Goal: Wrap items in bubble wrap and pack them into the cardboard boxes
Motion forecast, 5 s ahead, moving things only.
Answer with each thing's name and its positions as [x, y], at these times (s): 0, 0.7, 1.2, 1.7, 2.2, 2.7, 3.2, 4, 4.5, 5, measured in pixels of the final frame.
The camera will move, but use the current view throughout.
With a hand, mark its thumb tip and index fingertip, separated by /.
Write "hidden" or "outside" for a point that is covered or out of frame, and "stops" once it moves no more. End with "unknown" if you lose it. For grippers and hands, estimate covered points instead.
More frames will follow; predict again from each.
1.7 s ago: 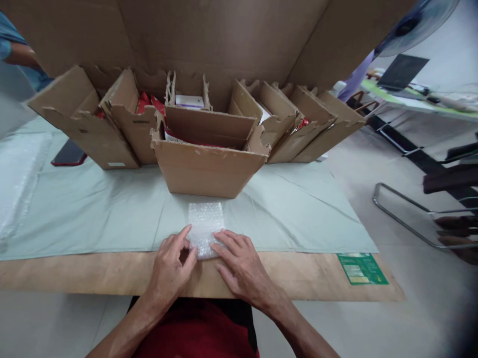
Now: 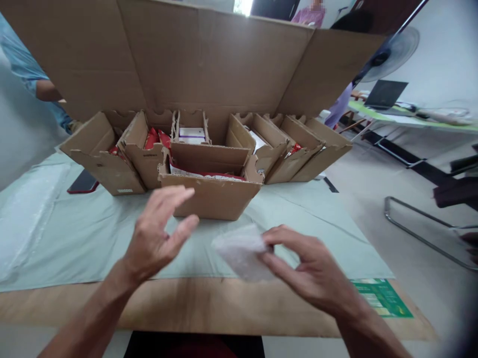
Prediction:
bubble wrap sheet: [243, 252] [207, 174] [205, 172] [207, 170] [221, 208] [223, 210] [213, 192] [239, 184] [224, 157] [220, 138]
cardboard box with red-and-white packets: [209, 185] [209, 185] [209, 185] [209, 185] [233, 220] [244, 224] [220, 201] [252, 190] [235, 167] [229, 144]
left hand: [194, 214]/[199, 192] [204, 187]/[199, 186] [205, 183]/[200, 175] [175, 191]/[164, 172] [193, 250]/[176, 220] [202, 267]/[183, 229] [228, 277]/[220, 241] [256, 262]/[260, 224] [254, 221]/[253, 188] [237, 209]/[239, 190]
right hand: [260, 250]/[258, 250] [211, 166]/[208, 169] [219, 170]/[209, 178] [252, 207]/[255, 183] [268, 241]/[275, 210] [286, 233]/[282, 206] [255, 175]/[253, 156] unknown

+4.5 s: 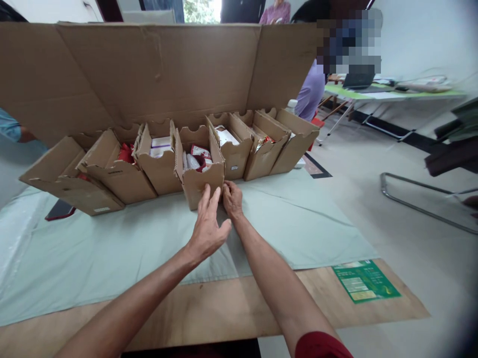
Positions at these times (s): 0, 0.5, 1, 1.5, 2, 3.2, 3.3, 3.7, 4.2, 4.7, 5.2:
bubble wrap sheet: [190, 161] [184, 143] stops
cardboard box with red-and-white packets: [200, 169] [190, 137] stops
cardboard box with white-and-purple packs: [161, 159] [161, 159] [157, 157] [182, 225] [213, 252] [169, 188] stops
bubble wrap sheet: hidden hidden hidden hidden hidden outside outside [96, 277] [174, 267] [179, 272] [175, 284]
left hand: [225, 219]/[220, 187] [212, 210]/[213, 191] [173, 247]/[174, 231] [140, 230]/[130, 216] [162, 296]/[158, 262] outside unknown
right hand: [224, 184]/[219, 183] [224, 185]/[220, 182] [163, 163]/[159, 155] [233, 239]/[223, 240] [245, 271]/[250, 257] [210, 210]/[213, 203] [210, 209]/[213, 201] [203, 241]/[204, 230] [224, 232]/[217, 233] [242, 251]/[237, 257] [243, 303]/[239, 287]

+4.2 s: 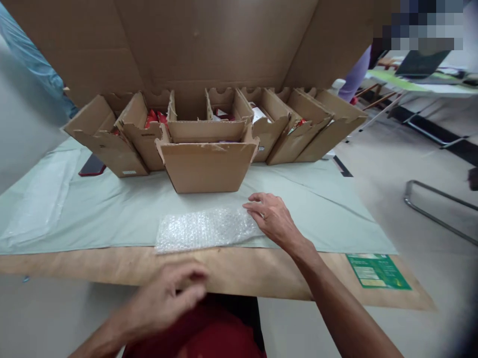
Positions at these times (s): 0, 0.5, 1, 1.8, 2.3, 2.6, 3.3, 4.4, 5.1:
bubble wrap sheet: [208, 229] [223, 229] [216, 239] [212, 236] [212, 236] [212, 236] [213, 258] [213, 242] [226, 314]
left hand: [202, 288]/[212, 279] [176, 225]/[177, 229] [167, 280]/[178, 243] [189, 242]/[187, 215] [190, 239]/[185, 214] [167, 252]/[165, 222] [160, 279]/[176, 257] [158, 214]/[158, 212] [204, 290]/[218, 274]
right hand: [248, 209]/[241, 209] [270, 226]/[264, 230] [267, 269]/[262, 256] [265, 231]/[270, 210] [235, 235]/[238, 213] [274, 256]/[271, 235] [284, 290]/[274, 288] [270, 266]/[269, 247] [253, 354]/[234, 327]

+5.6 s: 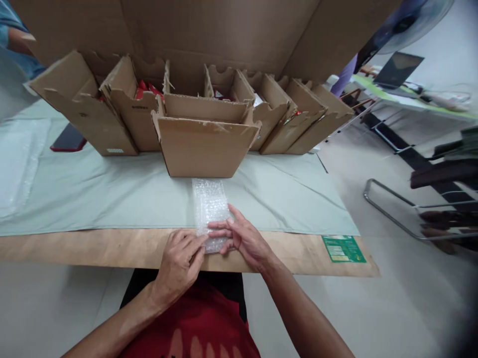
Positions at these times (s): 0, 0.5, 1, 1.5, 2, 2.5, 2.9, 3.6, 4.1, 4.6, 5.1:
bubble wrap sheet: [211, 214] [210, 215] [211, 216] [213, 210] [213, 200] [222, 217] [231, 187] [230, 97] [235, 92] [168, 166] [195, 204]
left hand: [201, 246]/[212, 233] [203, 253]/[206, 241] [196, 232]/[199, 223] [196, 229]/[203, 218] [197, 222]/[196, 213] [213, 233]/[219, 219] [194, 168]/[194, 145] [185, 144]/[196, 148] [181, 133]/[185, 125] [184, 198]/[188, 184] [183, 220]/[190, 198]
right hand: [225, 216]/[227, 204] [231, 249]/[221, 233] [231, 234]/[226, 221] [223, 228]/[215, 214] [221, 215]/[213, 205] [220, 238]/[218, 203] [240, 212]/[238, 203] [240, 94]/[240, 89] [252, 95]/[254, 79] [196, 230]/[185, 210] [228, 199]/[224, 190]

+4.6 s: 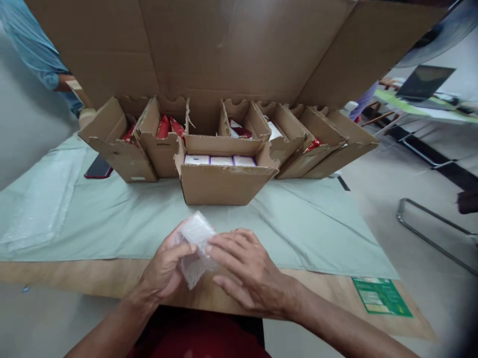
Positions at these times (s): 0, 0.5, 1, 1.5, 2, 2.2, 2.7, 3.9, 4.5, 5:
cardboard box with white-and-purple packs: [223, 174] [223, 174] [223, 174] [223, 174] [223, 174] [223, 174] [223, 174] [223, 174] [223, 175] [198, 171]
bubble wrap sheet: [196, 247] [215, 261] [238, 255] [232, 278] [225, 250] [226, 250] [234, 277] [231, 160] [224, 158] [198, 150]
left hand: [201, 243]/[204, 221] [199, 264]/[205, 234] [209, 255]/[213, 235] [219, 259]/[226, 243] [219, 269]/[223, 241] [217, 276]/[222, 247] [202, 258]/[210, 251] [212, 150]/[206, 158] [205, 176]/[187, 151] [177, 181]/[154, 142]
right hand: [213, 280]/[202, 256] [244, 241]/[239, 227] [278, 250]/[270, 247] [246, 252]/[247, 227] [224, 263]/[223, 239] [235, 256]/[235, 239] [253, 259]/[255, 253] [251, 152]/[247, 158] [256, 174]/[258, 152] unknown

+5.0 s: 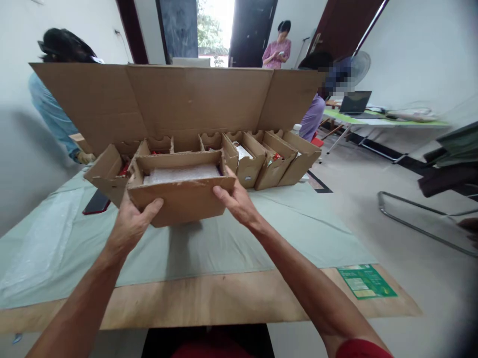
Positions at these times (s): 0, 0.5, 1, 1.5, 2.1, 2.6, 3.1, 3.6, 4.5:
cardboard box with white-and-purple packs: [181, 190] [187, 218] [185, 207] [193, 194] [196, 169] [187, 163] stops
bubble wrap sheet: [181, 175] [183, 212] [185, 203] [190, 191] [192, 158] stops
cardboard box with red snack packets: [152, 149] [152, 149] [152, 149] [152, 149] [152, 149] [152, 149] [149, 177] [210, 238] [222, 190]
left hand: [166, 199]/[147, 173] [179, 254]/[147, 227] [203, 267]/[176, 240] [209, 253]/[193, 226] [208, 202]/[196, 180] [185, 238]/[184, 225] [143, 220]/[136, 209] [147, 227]/[153, 223] [162, 236]/[162, 224]

